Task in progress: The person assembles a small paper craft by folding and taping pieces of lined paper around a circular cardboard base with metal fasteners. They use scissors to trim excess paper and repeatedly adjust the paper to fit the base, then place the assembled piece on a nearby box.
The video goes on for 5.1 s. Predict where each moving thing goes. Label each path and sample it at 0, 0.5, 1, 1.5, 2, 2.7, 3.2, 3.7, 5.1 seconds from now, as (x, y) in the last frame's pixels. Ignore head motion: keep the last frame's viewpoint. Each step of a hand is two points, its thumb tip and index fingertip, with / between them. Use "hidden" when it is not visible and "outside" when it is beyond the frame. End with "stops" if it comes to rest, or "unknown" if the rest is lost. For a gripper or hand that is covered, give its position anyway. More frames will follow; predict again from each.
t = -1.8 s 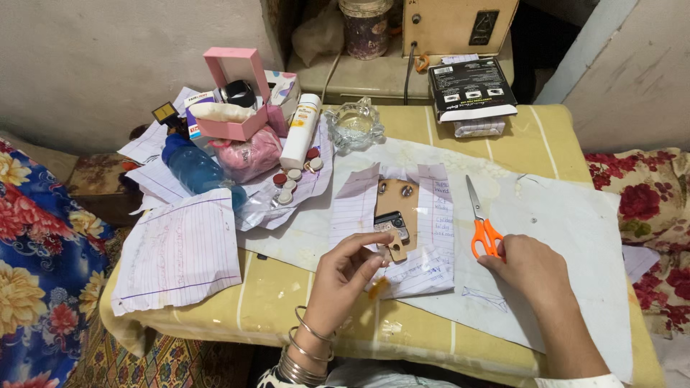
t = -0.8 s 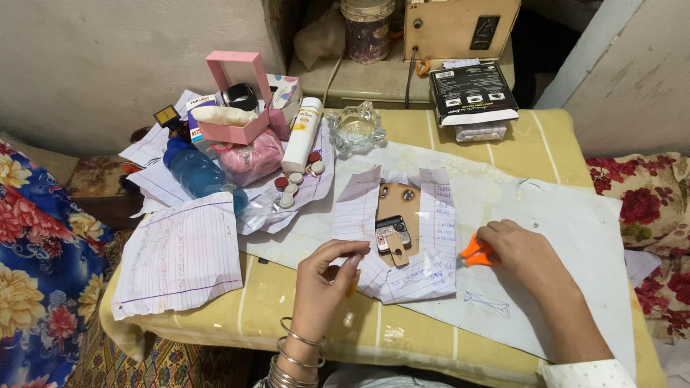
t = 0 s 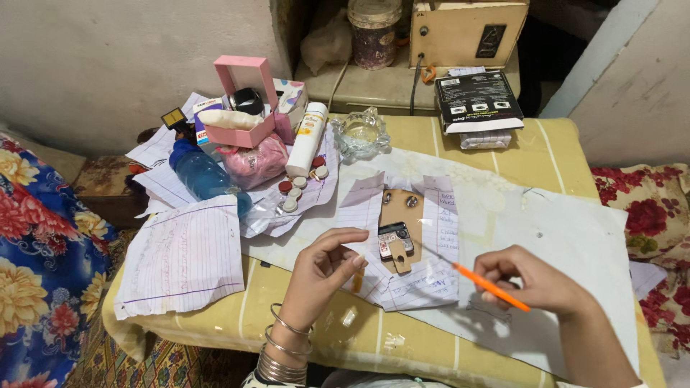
orange-handled scissors: (461, 269) (434, 280) (461, 259) (501, 234) (493, 244) stops
small yellowish tape roll: (358, 281) (361, 283) (361, 288) (342, 299) (316, 253) (293, 214) (322, 206) stops
left hand: (361, 260)/(366, 239) (367, 261)/(373, 233) (361, 260)/(363, 228) (349, 256)/(346, 214) (349, 253)/(339, 205) (345, 203)/(339, 178) (368, 221)/(368, 214) (384, 237)/(375, 219) (380, 230)/(373, 218)
right hand: (483, 301)/(485, 294) (461, 310)/(472, 305) (486, 283)/(477, 272) (524, 263)/(529, 265) (405, 242)/(401, 230) (402, 200)/(398, 202) (410, 205)/(401, 207) (399, 200)/(394, 209) (388, 213)/(402, 217)

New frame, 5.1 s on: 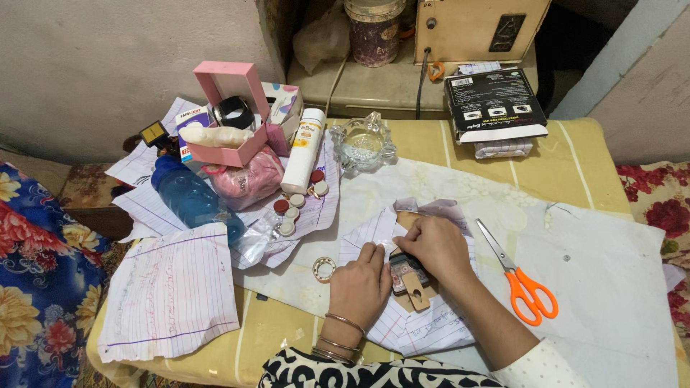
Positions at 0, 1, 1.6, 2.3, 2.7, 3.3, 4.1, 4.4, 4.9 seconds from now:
orange-handled scissors: (515, 274) (515, 274) (515, 274) (515, 274) (515, 274) (515, 274) (530, 301) (575, 364) (575, 364)
small yellowish tape roll: (325, 269) (325, 269) (322, 289) outside outside outside (412, 387) (440, 383) (447, 365)
cardboard base wrapped in lined paper: (410, 275) (413, 273) (414, 271) (431, 315) stops
left hand: (389, 266)/(380, 250) (390, 271)/(396, 246) (371, 262)/(379, 241) (360, 307)/(347, 252) (374, 320)/(386, 286) (418, 341)/(420, 332) (386, 322)/(398, 305) (401, 319)/(414, 294) (398, 284)/(403, 274)
right hand: (396, 242)/(412, 246) (419, 239)/(427, 232) (417, 237)/(424, 230) (380, 316)/(379, 300) (398, 332)/(405, 321) (423, 330)/(425, 311) (514, 295)/(536, 287) (485, 313)/(496, 291) (423, 336)/(430, 319)

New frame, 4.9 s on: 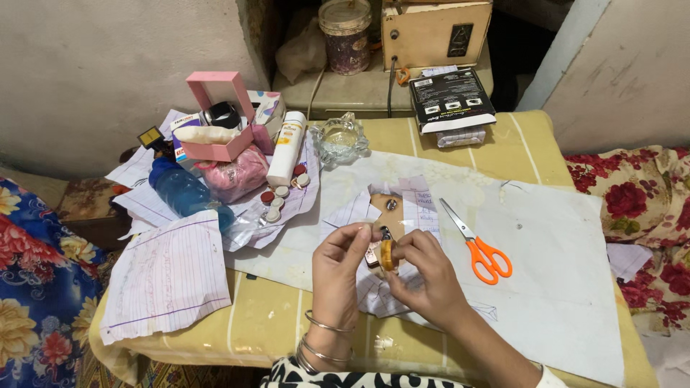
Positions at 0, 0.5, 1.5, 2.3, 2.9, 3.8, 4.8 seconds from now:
orange-handled scissors: (473, 242) (473, 242) (488, 245) (469, 289) (436, 297) (508, 195) (508, 195)
small yellowish tape roll: (387, 254) (390, 256) (357, 295) (360, 285) (363, 295) (355, 302) hidden
left hand: (366, 233)/(371, 228) (340, 220)/(346, 214) (346, 259)/(356, 242) (349, 259)/(367, 242) (356, 261)/(375, 244) (360, 265)/(376, 248) (382, 246)/(385, 231)
right hand: (389, 277)/(395, 262) (402, 280)/(397, 262) (510, 283)/(519, 270) (497, 316)/(486, 312) (466, 324)/(467, 319) (409, 256)/(403, 246) (453, 195)/(465, 181)

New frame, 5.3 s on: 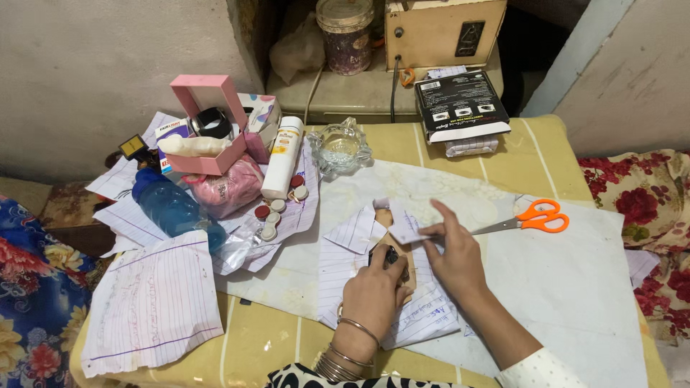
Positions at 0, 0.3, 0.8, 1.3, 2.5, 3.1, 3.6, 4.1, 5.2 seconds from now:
cardboard base wrapped in lined paper: (394, 266) (395, 266) (396, 267) (395, 267) (397, 268) (397, 268) (396, 269) (397, 272) (410, 290)
left hand: (410, 295)/(404, 263) (411, 295)/(402, 258) (410, 298)/(403, 254) (410, 297)/(409, 249) (411, 299)/(410, 255) (412, 299)/(408, 257) (409, 298)/(405, 256) (412, 269)/(389, 231) (409, 309)/(357, 248)
right hand: (424, 241)/(432, 201) (420, 248)/(419, 215) (425, 247)/(418, 226) (427, 226)/(422, 244) (414, 262)/(415, 247) (412, 250)/(413, 231) (411, 250)/(414, 231) (413, 263)/(414, 232) (410, 340)/(407, 316)

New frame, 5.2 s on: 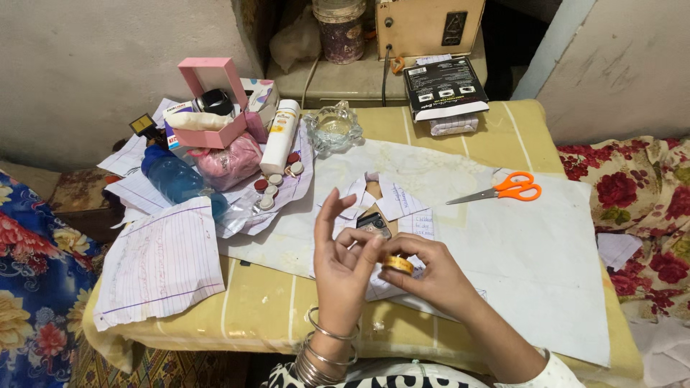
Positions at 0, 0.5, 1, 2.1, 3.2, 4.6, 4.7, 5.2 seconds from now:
orange-handled scissors: (498, 191) (498, 191) (498, 191) (507, 208) (472, 236) (407, 230) (397, 230) (374, 225)
small yellowish tape roll: (398, 264) (415, 257) (414, 231) (386, 255) (373, 245) (342, 244) (330, 241) (315, 231)
left hand: (379, 240)/(335, 190) (351, 235)/(326, 202) (353, 242)/(329, 195) (363, 242)/(371, 181) (364, 238)/(365, 174) (335, 223)/(346, 169) (324, 225)/(334, 170) (296, 218)/(292, 172)
right hand: (383, 277)/(382, 258) (411, 254)/(416, 231) (422, 244)/(429, 232) (536, 230)/(538, 214) (502, 267)/(507, 255) (442, 241)/(442, 229) (433, 240)/(433, 226) (404, 233)/(398, 221)

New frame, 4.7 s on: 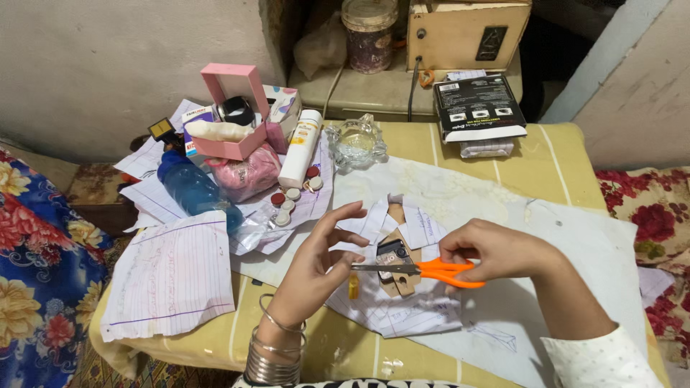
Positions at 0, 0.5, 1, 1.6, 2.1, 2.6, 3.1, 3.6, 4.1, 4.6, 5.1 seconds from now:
orange-handled scissors: (422, 268) (396, 257) (371, 267) (359, 276) stops
small yellowish tape roll: (353, 285) (336, 268) (344, 267) hidden hidden hidden hidden hidden hidden hidden hidden
left hand: (347, 266)/(361, 207) (316, 253)/(314, 202) (319, 254)/(320, 206) (343, 260)/(344, 200) (350, 239)/(349, 202) (389, 214)/(393, 194) (383, 219)/(387, 215) (384, 227)/(392, 212) (384, 229)/(393, 213) (382, 228)/(389, 213) (383, 231)/(390, 205)
right hand: (461, 284)/(461, 268) (428, 269)/(422, 255) (395, 280)/(403, 271) (370, 248)/(366, 248) (422, 211)/(415, 208) (401, 209)/(405, 165) (401, 213)/(397, 185) (411, 219)/(402, 191) (412, 198)/(403, 213) (395, 212)/(399, 217) (396, 217)/(402, 219)

